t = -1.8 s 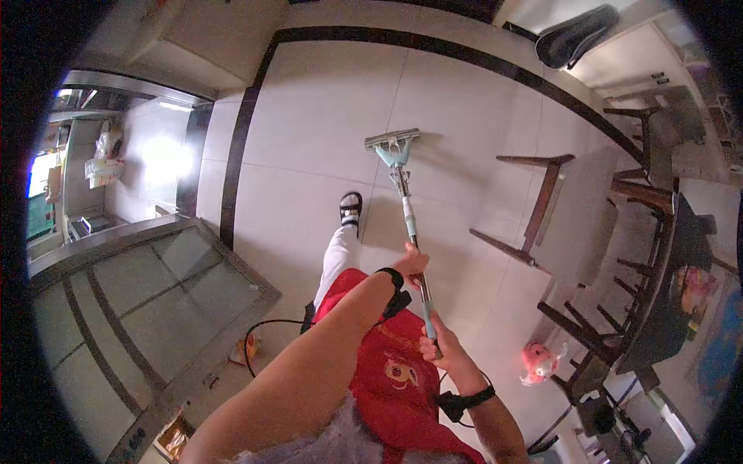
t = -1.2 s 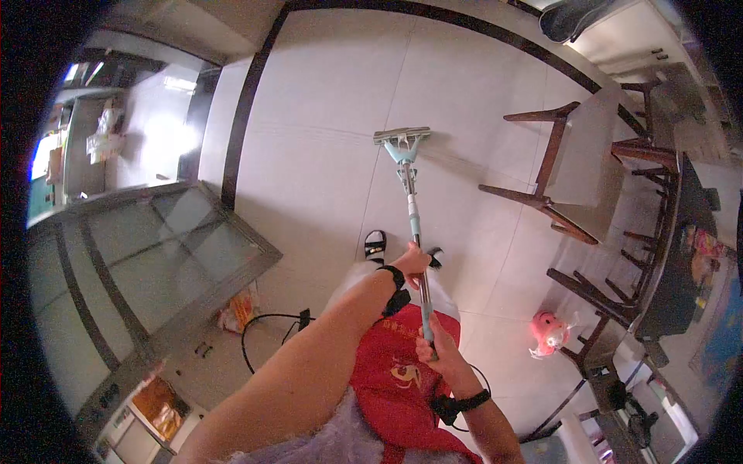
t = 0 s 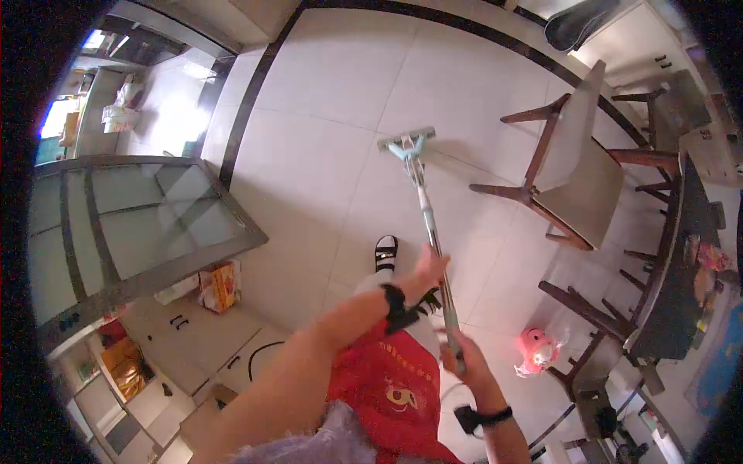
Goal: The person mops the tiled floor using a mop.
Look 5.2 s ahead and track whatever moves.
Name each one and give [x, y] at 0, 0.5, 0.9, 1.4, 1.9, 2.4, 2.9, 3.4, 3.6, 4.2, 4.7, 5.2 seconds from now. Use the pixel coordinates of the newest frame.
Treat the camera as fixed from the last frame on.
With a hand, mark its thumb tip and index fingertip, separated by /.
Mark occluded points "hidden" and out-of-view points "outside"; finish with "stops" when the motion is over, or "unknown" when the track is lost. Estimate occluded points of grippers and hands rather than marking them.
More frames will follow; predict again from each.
mint green sponge mop: [425, 203] [407, 135] [443, 199] [467, 329] [492, 153] [517, 137] [503, 226] [505, 207] [517, 162] [470, 211] [425, 210] [444, 60]
left hand: [448, 258]/[434, 249] [419, 183]/[416, 188] [448, 248]/[445, 249] [463, 381]/[466, 375] [494, 204]/[478, 199] [484, 188]/[482, 184] [465, 292]/[468, 286] [487, 273]/[484, 269] [501, 203]/[494, 203] [456, 284]/[453, 279] [440, 275]/[428, 271] [442, 96]/[440, 108]
right hand: [456, 329]/[439, 334] [421, 229]/[421, 231] [456, 310]/[455, 312] [486, 442]/[485, 449] [505, 278]/[504, 286] [507, 223]/[509, 230] [485, 360]/[481, 358] [493, 331]/[491, 338] [510, 258]/[509, 264] [456, 351]/[447, 345] [439, 351]/[439, 359] [463, 125]/[469, 135]

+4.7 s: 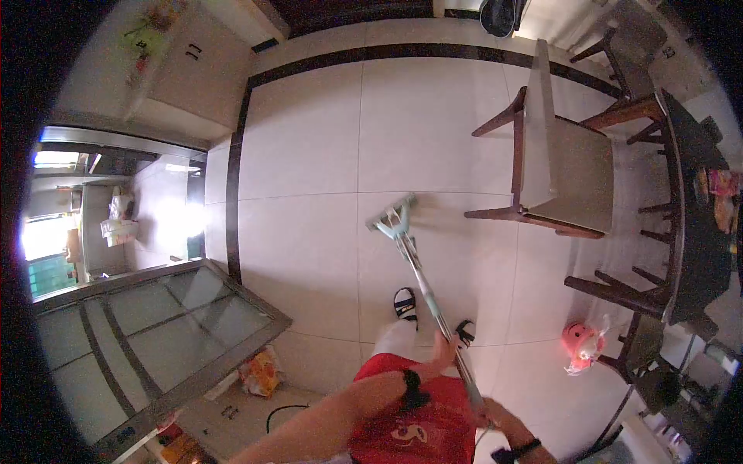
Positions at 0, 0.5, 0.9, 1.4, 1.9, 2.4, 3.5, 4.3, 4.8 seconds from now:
mint green sponge mop: [423, 283] [385, 133] [460, 94] [476, 196] [477, 294] [568, 370] [494, 391] [533, 427] [569, 441]
left hand: [457, 335]/[445, 334] [400, 164]/[403, 178] [475, 133]/[470, 142] [476, 273]/[473, 267] [477, 345]/[476, 342] [563, 394]/[560, 391] [508, 387]/[506, 389] [548, 429]/[541, 431] [583, 444]/[581, 441]
right hand: [470, 408]/[473, 413] [423, 204]/[432, 212] [502, 167]/[507, 172] [507, 325]/[507, 332] [491, 435]/[490, 426] [587, 440]/[583, 443] [526, 440]/[522, 445] [561, 463]/outside outside

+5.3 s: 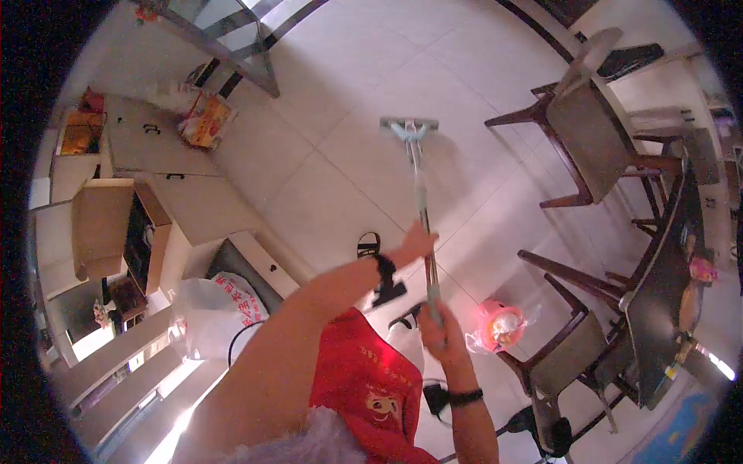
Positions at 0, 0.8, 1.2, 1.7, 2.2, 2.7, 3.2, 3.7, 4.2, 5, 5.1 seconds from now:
mint green sponge mop: [419, 181] [408, 195] [438, 314] [418, 309] [330, 150] [363, 236] [438, 362] [380, 272] [372, 239] [388, 243] [396, 270]
left hand: [437, 236]/[422, 231] [409, 250]/[405, 248] [443, 363]/[438, 361] [441, 355]/[429, 355] [359, 191]/[354, 196] [390, 293]/[388, 290] [466, 408]/[465, 404] [412, 331]/[408, 334] [398, 283]/[395, 282] [410, 291]/[409, 292] [419, 325]/[415, 326]
right hand: [439, 302]/[431, 313] [418, 301]/[408, 313] [456, 424]/[448, 431] [434, 434]/[435, 441] [350, 236]/[339, 247] [400, 340]/[395, 352] [481, 457]/outside [427, 380]/[419, 394] [412, 338]/[400, 351] [425, 344]/[412, 356] [434, 375]/[421, 388]

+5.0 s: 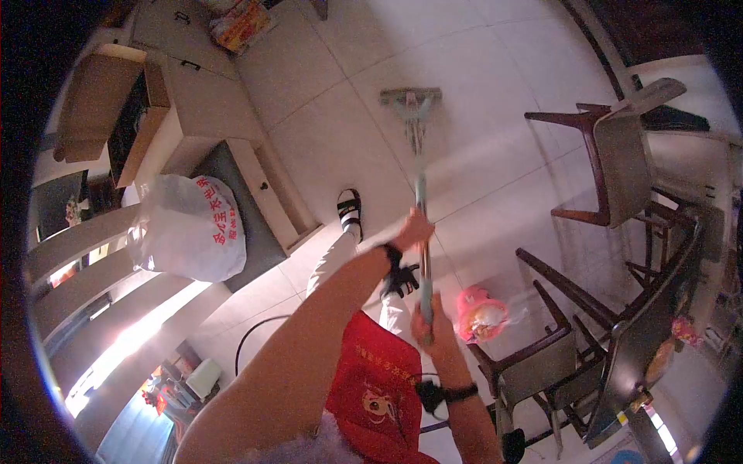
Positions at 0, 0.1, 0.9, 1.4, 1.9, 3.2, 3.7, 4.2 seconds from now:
mint green sponge mop: [419, 169] [418, 202] [418, 159] [421, 162] [407, 175] [428, 191] [431, 161] [431, 215]
left hand: [420, 236]/[419, 236] [422, 277]/[417, 277] [427, 226]/[420, 226] [419, 233]/[416, 230] [408, 242]/[406, 236] [425, 241]/[418, 238] [423, 227]/[422, 214] [427, 285]/[423, 274]
right hand: [440, 296]/[419, 308] [439, 338]/[419, 351] [429, 286]/[407, 299] [428, 286]/[406, 300] [417, 303]/[395, 317] [432, 307]/[413, 321] [438, 277]/[417, 295] [435, 347]/[417, 363]

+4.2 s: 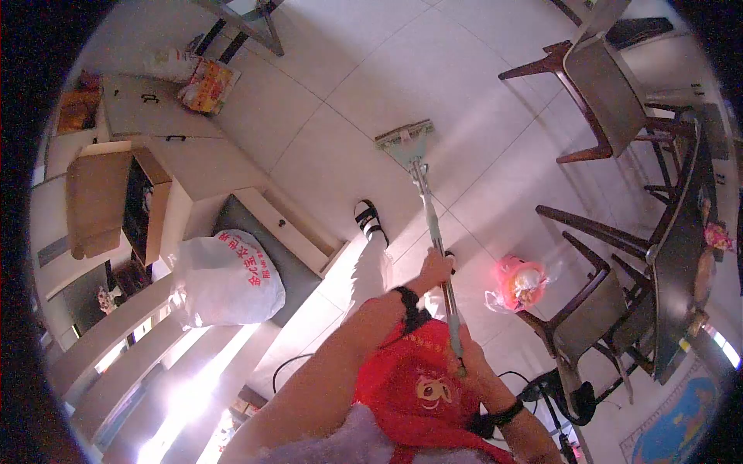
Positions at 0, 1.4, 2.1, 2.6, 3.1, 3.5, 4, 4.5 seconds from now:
mint green sponge mop: [430, 210] [425, 212] [429, 213] [420, 186] [422, 195] [411, 167] [434, 244] [358, 100]
left hand: [448, 273]/[441, 265] [444, 275]/[438, 271] [444, 264]/[439, 259] [440, 252]/[437, 248] [439, 251]/[436, 251] [431, 226]/[426, 225] [457, 290]/[450, 291] [378, 148]/[373, 148]
right hand: [464, 327]/[451, 346] [467, 332]/[452, 351] [462, 316]/[448, 337] [454, 311]/[445, 329] [453, 314]/[442, 335] [440, 287]/[427, 306] [480, 362]/[471, 381] [391, 195]/[380, 213]

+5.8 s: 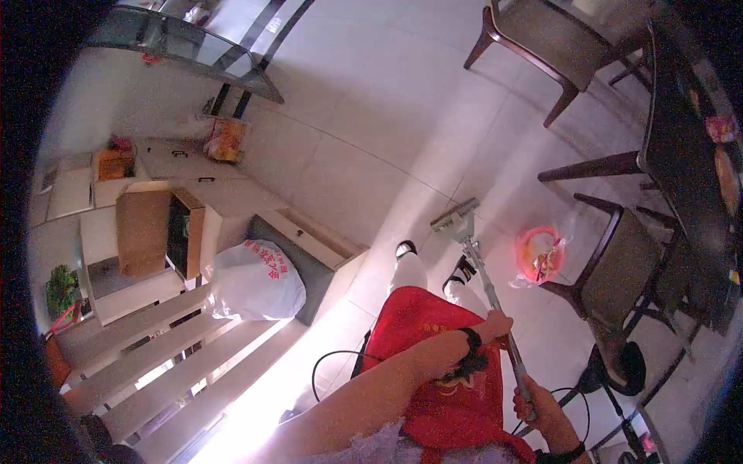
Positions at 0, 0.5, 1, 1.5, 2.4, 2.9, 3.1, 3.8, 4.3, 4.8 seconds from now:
mint green sponge mop: [485, 281] [414, 158] [395, 111] [431, 114] [522, 302] [508, 198] [491, 181] [489, 294] [485, 189] [473, 214]
left hand: [506, 325]/[502, 322] [442, 201]/[433, 196] [403, 124]/[400, 134] [442, 141]/[438, 149] [517, 345]/[513, 342] [510, 238]/[496, 237] [492, 218]/[481, 219] [503, 347]/[498, 341] [498, 228]/[480, 226] [483, 266]/[481, 268]
right hand: [528, 376]/[520, 393] [443, 247]/[450, 257] [416, 153]/[414, 158] [457, 174]/[454, 176] [538, 421]/[532, 415] [526, 303]/[516, 307] [502, 266]/[494, 272] [523, 392]/[512, 401] [517, 286]/[503, 296] [497, 310]/[485, 323]

